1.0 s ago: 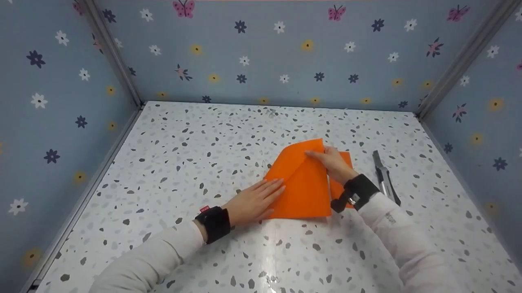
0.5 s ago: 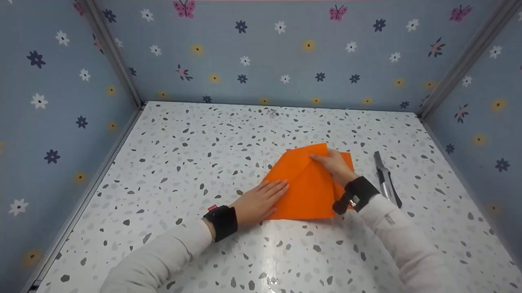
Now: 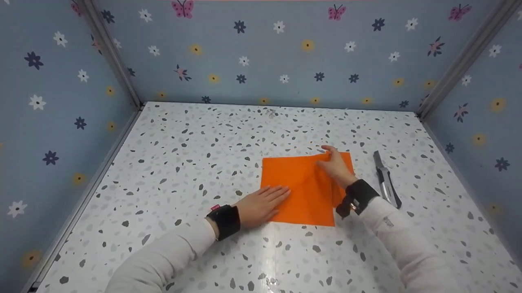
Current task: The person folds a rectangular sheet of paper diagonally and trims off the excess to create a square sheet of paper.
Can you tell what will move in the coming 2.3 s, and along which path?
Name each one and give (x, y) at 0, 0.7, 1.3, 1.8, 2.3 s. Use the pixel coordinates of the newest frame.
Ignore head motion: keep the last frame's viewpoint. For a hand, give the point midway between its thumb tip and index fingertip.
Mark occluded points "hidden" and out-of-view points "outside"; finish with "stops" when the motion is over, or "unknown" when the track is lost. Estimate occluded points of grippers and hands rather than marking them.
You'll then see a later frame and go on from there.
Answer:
square orange paper sheet: (297, 188) (288, 180) stops
left hand: (280, 198) (273, 187) stops
right hand: (314, 151) (298, 169) stops

